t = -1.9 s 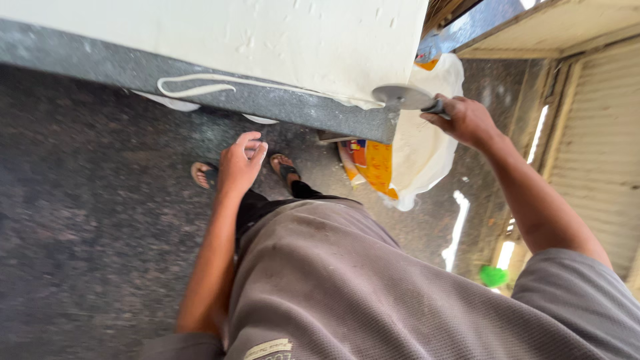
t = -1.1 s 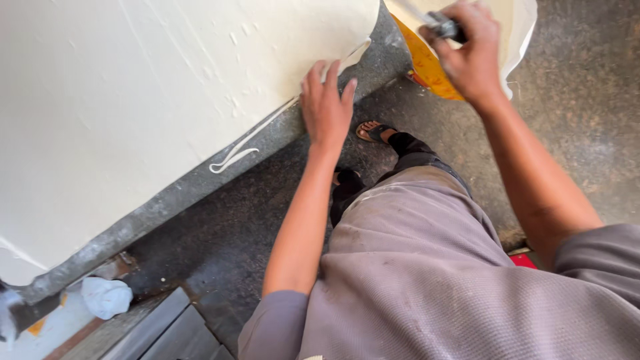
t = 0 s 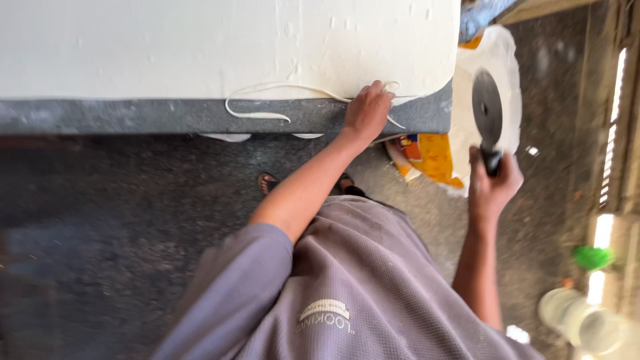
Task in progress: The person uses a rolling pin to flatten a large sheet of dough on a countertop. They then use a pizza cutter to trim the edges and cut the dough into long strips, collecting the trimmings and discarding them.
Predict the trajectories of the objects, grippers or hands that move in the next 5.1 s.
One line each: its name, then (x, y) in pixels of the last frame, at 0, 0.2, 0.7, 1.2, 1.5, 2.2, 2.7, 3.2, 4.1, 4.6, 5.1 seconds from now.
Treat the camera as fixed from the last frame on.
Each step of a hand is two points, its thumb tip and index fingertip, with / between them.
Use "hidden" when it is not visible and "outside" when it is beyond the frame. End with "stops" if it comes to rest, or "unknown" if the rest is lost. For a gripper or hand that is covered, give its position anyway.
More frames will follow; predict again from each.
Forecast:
pizza cutter with black handle: (488, 122) (499, 130) (348, 73) (124, 120) (34, 132) outside outside outside outside outside outside
long thin dough strip: (300, 87) (276, 77) (173, 93) (40, 152) outside hidden hidden hidden hidden hidden hidden
left hand: (390, 102)/(391, 99) (376, 89)/(376, 90) (182, 68)/(185, 70) (13, 120)/(23, 117) outside outside outside outside outside outside outside
right hand: (475, 150)/(485, 162) (477, 154)/(480, 161) (340, 104)/(346, 106) (132, 139)/(146, 140) (42, 148)/(56, 148) outside outside outside outside outside outside

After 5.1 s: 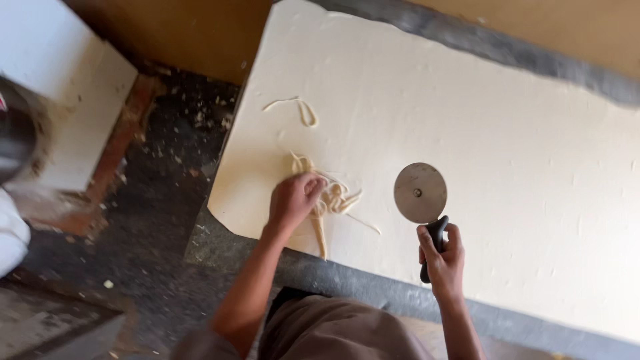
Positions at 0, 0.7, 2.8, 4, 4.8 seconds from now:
pizza cutter with black handle: (424, 210) outside (415, 29) (527, 53) (636, 65)
left hand: (324, 180)/(318, 180) (341, 79)/(325, 56) (360, 89)/(342, 61) (504, 124)/(492, 91) (582, 142)/(574, 108)
right hand: (422, 227)/(428, 231) outside (446, 38)/(444, 37) (564, 61)/(565, 61) outside

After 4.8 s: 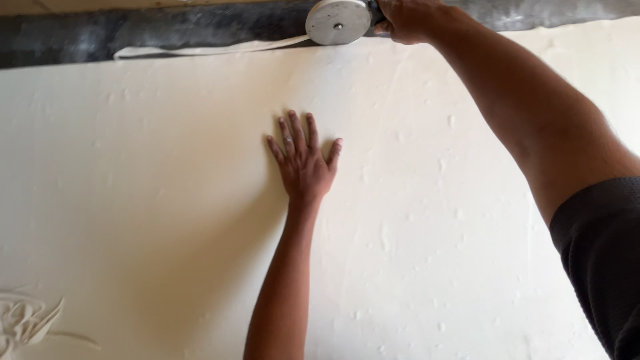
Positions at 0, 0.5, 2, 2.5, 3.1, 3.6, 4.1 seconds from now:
pizza cutter with black handle: (348, 20) hidden hidden outside outside (616, 204) (554, 182)
tapered dough strip: hidden hidden hidden hidden outside (580, 189) (434, 208)
left hand: (339, 141)/(307, 112) (382, 135)/(356, 102) (620, 92)/(586, 61) (613, 110)/(588, 78) (599, 107)/(570, 85) (535, 181)/(522, 179) (368, 211)/(364, 207)
right hand: (373, 31)/(383, 10) (457, 43)/(460, 35) unknown

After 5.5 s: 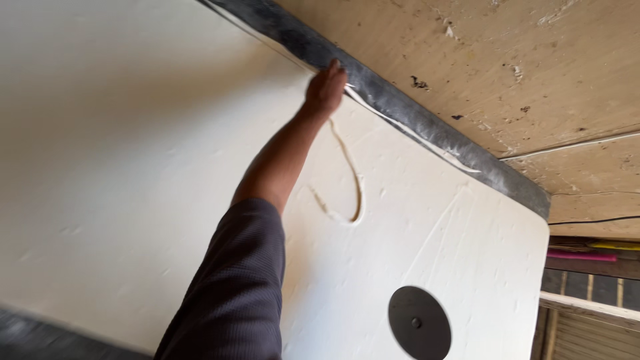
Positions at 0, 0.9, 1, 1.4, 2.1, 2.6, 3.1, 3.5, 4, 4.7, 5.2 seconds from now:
pizza cutter with black handle: (421, 326) (357, 307) (351, 309) (354, 315) (219, 305) (178, 284) (30, 310) outside outside (5, 245) (40, 202)
long flat dough strip: (345, 88) outside outside hidden hidden hidden hidden hidden hidden hidden hidden
tapered dough strip: (357, 185) outside outside outside hidden outside hidden hidden hidden hidden hidden
left hand: (336, 81)/(335, 79) outside outside outside unknown
right hand: (421, 321)/(434, 326) (356, 350)/(372, 340) (348, 355)/(365, 347) (343, 354)/(359, 358) outside/(249, 352) (184, 335)/(213, 325) outside outside outside outside/(31, 311) (17, 264)/(48, 269)

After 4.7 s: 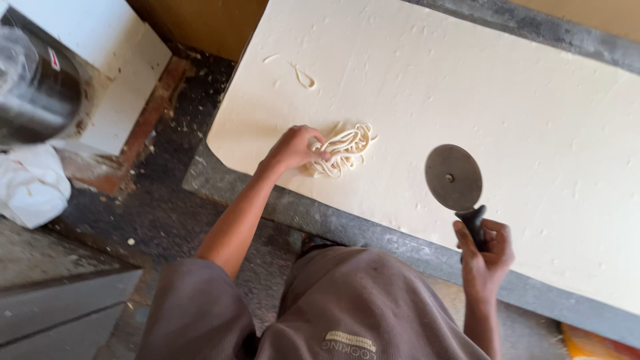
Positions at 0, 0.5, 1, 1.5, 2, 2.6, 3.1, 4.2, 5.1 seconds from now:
pizza cutter with black handle: (459, 191) (461, 172) (451, 173) (438, 170) (454, 183) (465, 188) (479, 192) (479, 206) (484, 223)
bunch of dough trimmings: (340, 150) (341, 149) (345, 153) (346, 131) (343, 109) (352, 139) (392, 159) (373, 146) (337, 152)
small looped dough strip: (301, 75) (304, 71) (314, 85) hidden hidden hidden hidden hidden hidden
left hand: (327, 151)/(320, 138) (306, 87)/(308, 71) (341, 129)/(337, 121) (344, 144)/(340, 124) (361, 93)/(351, 104) (364, 119)/(355, 100) (393, 161)/(403, 143) (384, 155)/(389, 127) (347, 140)/(356, 140)
right hand: (459, 222)/(475, 224) (460, 202)/(476, 205) (446, 201)/(464, 204) (435, 202)/(452, 206) (444, 215)/(460, 221) (452, 216)/(469, 224) (468, 220)/(486, 229) (469, 235)/(485, 247) (472, 253)/(489, 259)

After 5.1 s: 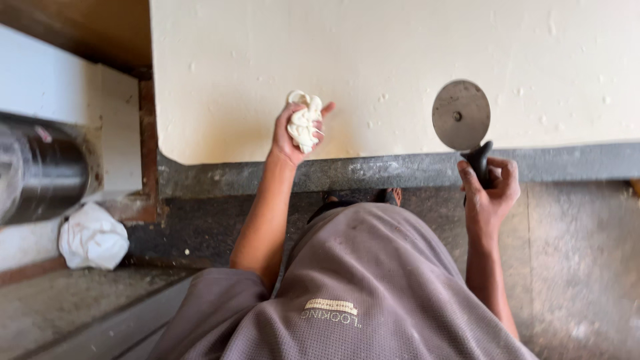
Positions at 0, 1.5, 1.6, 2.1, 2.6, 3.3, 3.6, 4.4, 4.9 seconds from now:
pizza cutter with black handle: (465, 130) (275, 345) outside outside outside outside outside (76, 359) (71, 297)
bunch of dough trimmings: (304, 122) outside outside outside outside outside outside outside outside
left hand: (301, 108)/(312, 103) outside outside outside outside outside outside outside outside
right hand: (463, 164)/(482, 164) (301, 336)/(296, 323) (284, 352)/(277, 340) outside outside outside outside outside/(87, 357) (76, 307)/(79, 302)

